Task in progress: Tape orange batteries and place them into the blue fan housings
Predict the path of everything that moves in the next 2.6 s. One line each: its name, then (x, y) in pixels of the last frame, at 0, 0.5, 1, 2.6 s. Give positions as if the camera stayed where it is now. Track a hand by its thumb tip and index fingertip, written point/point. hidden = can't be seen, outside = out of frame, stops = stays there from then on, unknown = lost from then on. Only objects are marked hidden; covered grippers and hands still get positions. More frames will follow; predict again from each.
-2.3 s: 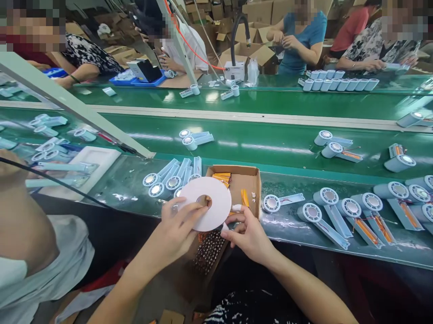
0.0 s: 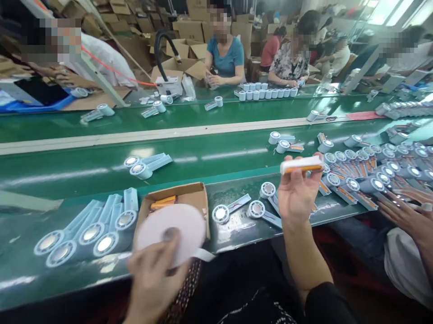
white tape roll: (170, 234) hidden hidden (152, 226)
blue fan housing: (279, 138) (279, 138) (267, 140) (243, 153)
orange battery: (302, 167) (331, 227) (333, 223) (249, 161)
left hand: (180, 253)/(179, 237) (261, 158)/(265, 153) (256, 146)/(260, 146) (163, 239)/(162, 230)
right hand: (292, 176)/(310, 163) (338, 221)/(339, 217) (334, 216)/(335, 211) (241, 169)/(243, 168)

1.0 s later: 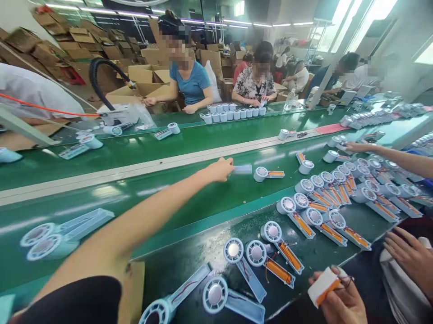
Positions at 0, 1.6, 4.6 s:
blue fan housing: (235, 169) (209, 190) (239, 189)
orange battery: (325, 287) (206, 209) (247, 197)
left hand: (223, 178)/(229, 176) outside outside/(30, 300)
right hand: (324, 285)/(324, 269) (193, 224)/(201, 218) outside/(258, 276)

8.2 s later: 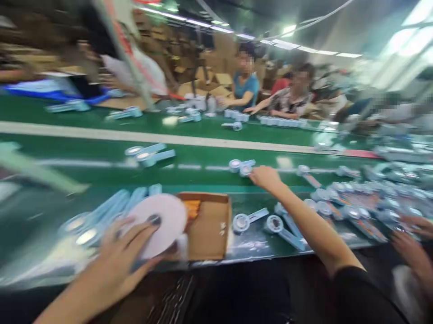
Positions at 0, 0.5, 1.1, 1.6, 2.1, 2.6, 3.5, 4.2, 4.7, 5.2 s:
white tape roll: (154, 223) (112, 252) (150, 253) (180, 242) (193, 244) (169, 199) (204, 189) (204, 189) (196, 188) (172, 205)
blue fan housing: (249, 171) (262, 172) stops
orange battery: hidden hidden (191, 218) (213, 228) (236, 221) (310, 223) (328, 220) (244, 172) (248, 173) (250, 174)
left hand: (147, 253)/(161, 229) (119, 277)/(112, 257) (135, 282)/(152, 256) (164, 265)/(182, 244) (211, 258)/(204, 244) (165, 223)/(170, 202) (232, 170)/(234, 170) (239, 168)/(239, 168) (216, 184)/(207, 181) unknown
right hand: (241, 175)/(245, 179) (172, 307)/(177, 297) (190, 219)/(189, 222) (211, 224)/(217, 235) (230, 224)/(232, 216) (305, 225)/(307, 219) (322, 224)/(327, 209) (244, 176)/(242, 171) (248, 177)/(246, 175) (251, 178)/(251, 177)

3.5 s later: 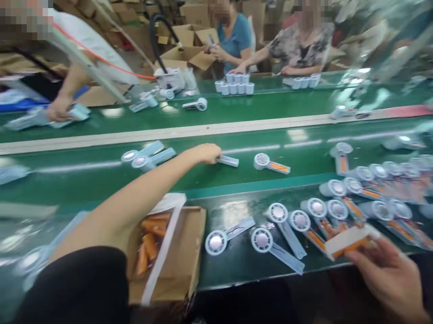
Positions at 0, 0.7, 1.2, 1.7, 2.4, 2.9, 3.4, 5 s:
white tape roll: (169, 202) (169, 202) (157, 204) (114, 239) outside outside outside (129, 238)
blue fan housing: (222, 159) (220, 166) (227, 161) (231, 161) (253, 164) stops
blue fan housing: (150, 160) (150, 160) (150, 160) (150, 160) (150, 160) (150, 160) (150, 160) (210, 150)
orange battery: (348, 242) (228, 167) (234, 167) (239, 167) (263, 171) stops
orange battery: hidden hidden hidden hidden hidden (123, 261) (116, 310) hidden
left hand: (216, 166)/(219, 165) (224, 162)/(225, 162) (184, 195)/(178, 188) unknown
right hand: (338, 249)/(349, 221) (230, 172)/(230, 165) (237, 172)/(236, 168) (242, 172)/(243, 171) outside (146, 254)/(150, 237) (139, 305)/(155, 303) unknown

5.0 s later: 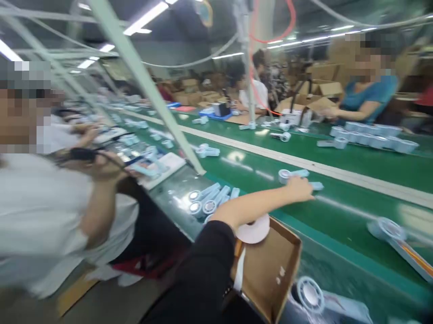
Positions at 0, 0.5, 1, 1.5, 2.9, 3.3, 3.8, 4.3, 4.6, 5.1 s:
white tape roll: (254, 229) (254, 229) (254, 229) (254, 229) (201, 228) (208, 242) (232, 267) (277, 296) (241, 211) (240, 214)
blue fan housing: (309, 186) (317, 198) (316, 201) (316, 204) (347, 211) stops
blue fan housing: (290, 176) (290, 176) (290, 176) (290, 176) (290, 176) (290, 176) (290, 176) (290, 176) (290, 176) (342, 188)
orange battery: hidden hidden (331, 200) (324, 209) (359, 222) stops
orange battery: hidden hidden hidden hidden (234, 251) (244, 240) (270, 287) (344, 275) outside outside
left hand: (311, 195)/(308, 189) (302, 193)/(309, 198) unknown

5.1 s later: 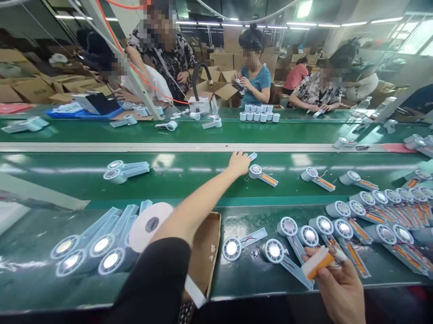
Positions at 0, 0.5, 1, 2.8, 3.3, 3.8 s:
blue fan housing: (249, 157) (230, 185) (231, 185) (267, 176) hidden hidden
blue fan housing: (124, 173) (124, 173) (124, 173) (124, 173) (99, 184) (57, 223)
orange battery: (319, 264) (268, 194) (241, 186) (276, 181) hidden hidden
left hand: (248, 170)/(249, 162) (228, 188)/(225, 185) (237, 182)/(234, 178) unknown
right hand: (321, 269)/(324, 252) (266, 198)/(269, 189) (239, 188)/(238, 186) (168, 178)/(166, 159) (130, 184)/(117, 174) unknown

